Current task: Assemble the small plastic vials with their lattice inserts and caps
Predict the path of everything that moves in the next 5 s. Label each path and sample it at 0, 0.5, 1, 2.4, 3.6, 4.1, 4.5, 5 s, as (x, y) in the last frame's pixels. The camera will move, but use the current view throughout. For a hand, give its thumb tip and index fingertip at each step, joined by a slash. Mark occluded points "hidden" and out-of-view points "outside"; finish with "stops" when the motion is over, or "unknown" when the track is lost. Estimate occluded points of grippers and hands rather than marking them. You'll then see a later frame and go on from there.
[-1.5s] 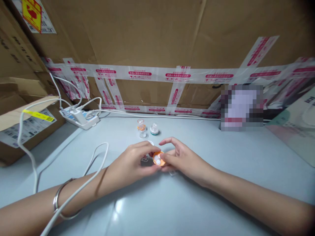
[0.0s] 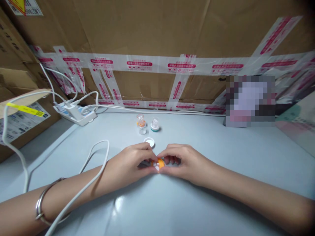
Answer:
left hand: (156, 168)/(160, 166) (151, 159)/(154, 162) (152, 158)/(155, 163) (155, 170)/(159, 167) (155, 168)/(151, 170) (156, 170)/(157, 171) (160, 168)/(158, 170) (159, 169)/(160, 172)
right hand: (161, 169)/(157, 164) (160, 171)/(154, 165) (161, 171)/(155, 166) (161, 170)/(155, 165) (162, 169)/(155, 167) (163, 168)/(163, 168) (159, 167)/(161, 166) (166, 153)/(167, 155)

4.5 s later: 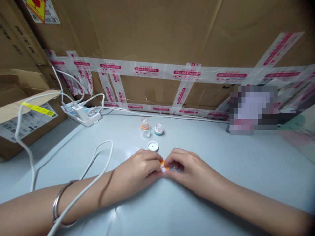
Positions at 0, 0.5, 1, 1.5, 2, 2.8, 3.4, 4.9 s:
orange cap with white gears: (164, 167) (165, 170) (165, 171) (165, 171) (165, 171) (163, 176) (163, 175) (164, 173)
left hand: (165, 172)/(162, 175) (163, 174)/(164, 177) (164, 175)/(165, 179) (163, 175)/(163, 179) (164, 175)/(163, 179) (161, 180)/(163, 180) (160, 182)/(165, 167) (157, 146)/(158, 141)
right hand: (164, 172)/(165, 170) (171, 157)/(171, 160) (168, 167)/(167, 168) (168, 166)/(168, 167) (166, 164)/(168, 163) (170, 183)/(167, 173) (168, 181)/(163, 171) (167, 181)/(162, 169)

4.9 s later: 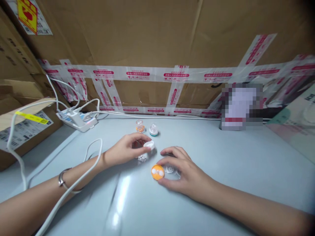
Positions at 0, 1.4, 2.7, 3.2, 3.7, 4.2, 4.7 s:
white round inner cap: (149, 146) (158, 169) (156, 167) (156, 165) (157, 167) (157, 168) (154, 165)
left hand: (150, 146)/(152, 142) (157, 176)/(166, 164) (156, 174)/(158, 165) (155, 170)/(162, 162) (157, 174)/(161, 164) (156, 174)/(163, 163) (145, 151)/(151, 148)
right hand: (161, 180)/(157, 169) (161, 179)/(158, 166) (161, 176)/(155, 163) (166, 173)/(153, 160) (160, 176)/(158, 163) (161, 178)/(156, 162) (161, 164)/(158, 150)

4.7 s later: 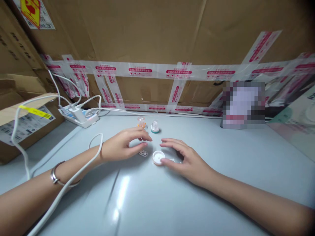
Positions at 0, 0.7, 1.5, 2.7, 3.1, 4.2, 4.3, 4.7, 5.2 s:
white lattice holder with stem: (143, 153) (149, 138) (158, 146) (162, 151) (162, 154) (162, 152) (162, 151) (160, 144) (161, 149)
white lattice cover: (171, 164) (171, 164) (170, 161) (164, 152) (165, 154) (164, 152) stops
left hand: (148, 146)/(153, 144) (152, 143)/(149, 141) (159, 151)/(157, 144) (152, 152)/(161, 155) (151, 155)/(163, 161) (155, 154)/(162, 156) (156, 154)/(162, 155) (154, 148)/(158, 148) (155, 155)/(161, 158)
right hand: (163, 160)/(160, 146) (171, 138)/(172, 141) (169, 161)/(174, 161) (164, 156)/(157, 153) (164, 156)/(158, 160) (163, 158)/(160, 148) (162, 158)/(159, 149) (164, 152)/(163, 148) (164, 153)/(161, 149)

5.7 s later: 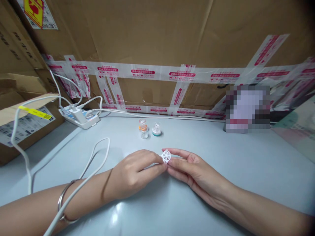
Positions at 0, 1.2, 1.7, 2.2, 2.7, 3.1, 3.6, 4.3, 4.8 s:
white lattice holder with stem: (166, 157) (168, 156) (172, 140) (172, 141) (168, 147) (166, 152) (166, 152) (168, 154) (169, 154)
white lattice cover: (166, 157) (169, 156) (173, 140) (173, 141) (169, 147) (168, 151) (168, 151) (169, 154) (170, 154)
white lattice cover: (184, 177) (184, 177) (184, 177) (188, 176) (168, 151) (165, 155) (165, 152) (170, 155) (170, 156)
left hand: (160, 170)/(168, 167) (161, 165)/(164, 165) (164, 164)/(165, 155) (180, 180)/(182, 177) (165, 151)/(170, 147) (163, 149)/(167, 148) (164, 154)/(167, 149) (167, 159)/(170, 154) (168, 160)/(167, 158)
right hand: (167, 158)/(165, 150) (168, 156)/(166, 154) (174, 143)/(172, 137) (175, 142)/(172, 137) (171, 151)/(168, 144) (170, 154)/(168, 147) (171, 156)/(170, 149) (169, 159)/(165, 153) (170, 156)/(165, 152)

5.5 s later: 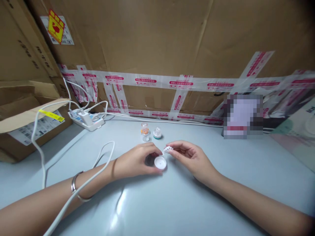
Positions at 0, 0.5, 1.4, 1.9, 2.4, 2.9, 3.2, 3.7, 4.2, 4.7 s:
white round inner cap: (160, 163) (162, 163) (161, 164) (162, 161) (163, 162) (164, 162) (165, 163) (165, 164) (166, 157) (171, 154)
white lattice holder with stem: (168, 149) (164, 158) (161, 160) (164, 158) (164, 160) (164, 161) (165, 160) (164, 156) (163, 152) (164, 150)
white lattice cover: (169, 149) (164, 157) (162, 160) (164, 158) (164, 160) (165, 161) (165, 160) (164, 156) (163, 151) (164, 149)
white lattice cover: (169, 149) (164, 157) (161, 160) (164, 159) (164, 161) (164, 162) (165, 161) (164, 157) (163, 152) (164, 151)
clear plastic vial: (146, 136) (146, 136) (146, 136) (146, 136) (146, 136) (150, 135) (165, 158) (165, 161) (162, 149) (162, 149)
left hand: (162, 174)/(164, 158) (164, 173)/(165, 159) (163, 175)/(166, 162) (164, 170)/(166, 157) (149, 138)/(152, 130) (151, 140)/(152, 132) (165, 165)/(171, 157) (165, 164)/(170, 163) (161, 155)/(166, 144) (162, 154)/(164, 144)
right hand: (169, 151)/(166, 147) (165, 158)/(161, 156) (165, 163)/(161, 163) (166, 167)/(163, 145) (164, 174)/(162, 160) (165, 169)/(162, 161) (165, 170)/(160, 162) (165, 168)/(160, 165) (166, 163)/(162, 156) (169, 161)/(169, 150)

